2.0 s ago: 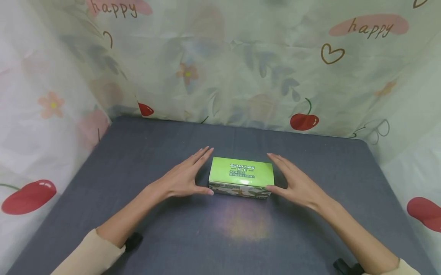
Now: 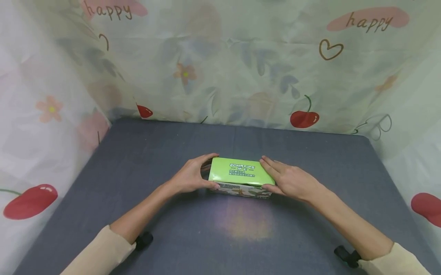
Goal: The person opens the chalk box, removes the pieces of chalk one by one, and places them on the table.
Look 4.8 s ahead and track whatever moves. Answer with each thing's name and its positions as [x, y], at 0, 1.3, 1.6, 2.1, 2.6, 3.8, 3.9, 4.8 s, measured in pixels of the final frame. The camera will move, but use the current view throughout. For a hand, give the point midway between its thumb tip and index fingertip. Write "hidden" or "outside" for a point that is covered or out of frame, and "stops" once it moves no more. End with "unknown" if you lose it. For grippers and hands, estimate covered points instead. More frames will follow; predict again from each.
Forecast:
right hand: [261, 174] [262, 170] [263, 167] [267, 167] [271, 162] [275, 152] [274, 154] [267, 166]

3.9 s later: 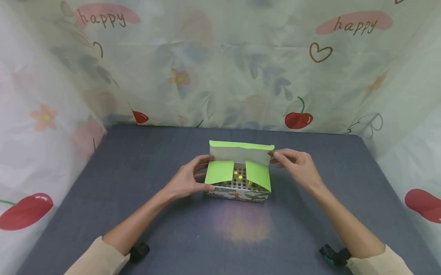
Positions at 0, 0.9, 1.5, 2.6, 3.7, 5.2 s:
left hand: [215, 170] [215, 169] [216, 170] [218, 170] [229, 169] [210, 160]
right hand: [269, 155] [263, 167] [263, 172] [259, 175] [252, 171] [269, 162]

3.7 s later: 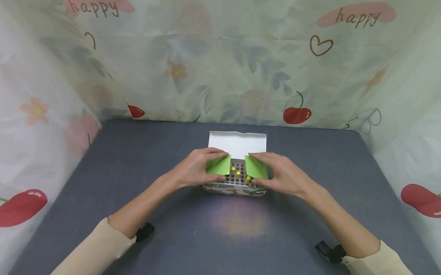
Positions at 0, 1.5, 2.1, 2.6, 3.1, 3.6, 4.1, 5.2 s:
left hand: [227, 165] [208, 156] [199, 160] [195, 164] [196, 168] [198, 170] [204, 171] [212, 168]
right hand: [250, 168] [267, 158] [275, 162] [282, 167] [285, 171] [279, 177] [275, 179] [266, 168]

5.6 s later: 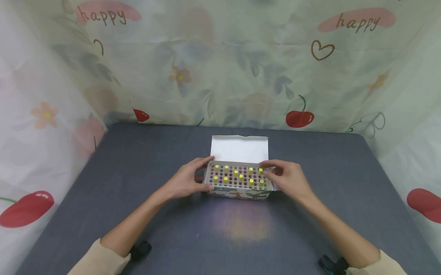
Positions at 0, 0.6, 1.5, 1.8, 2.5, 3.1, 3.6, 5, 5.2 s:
yellow chalk stick: [260, 171] [261, 171] [260, 170] [260, 169] [262, 165] [260, 172] [252, 187] [235, 223] [236, 224]
right hand: [261, 170] [258, 170] [257, 168] [258, 166] [261, 158] [261, 160] [252, 173] [234, 207] [234, 208]

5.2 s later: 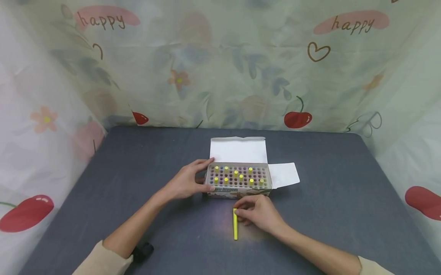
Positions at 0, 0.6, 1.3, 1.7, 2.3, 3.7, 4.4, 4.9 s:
right hand: [234, 208] [235, 208] [236, 207] [239, 200] [250, 187] [260, 176] [258, 181] [258, 181]

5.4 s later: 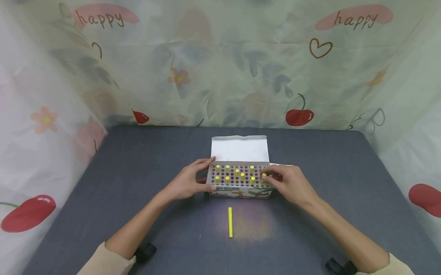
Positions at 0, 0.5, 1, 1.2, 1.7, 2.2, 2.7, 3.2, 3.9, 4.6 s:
yellow chalk stick: [263, 178] [264, 177] [264, 174] [264, 173] [259, 182] [255, 193] [250, 206] [243, 216] [239, 221] [235, 222]
right hand: [260, 177] [263, 173] [264, 166] [263, 165] [258, 170] [254, 180] [248, 190] [241, 200] [237, 204] [236, 205]

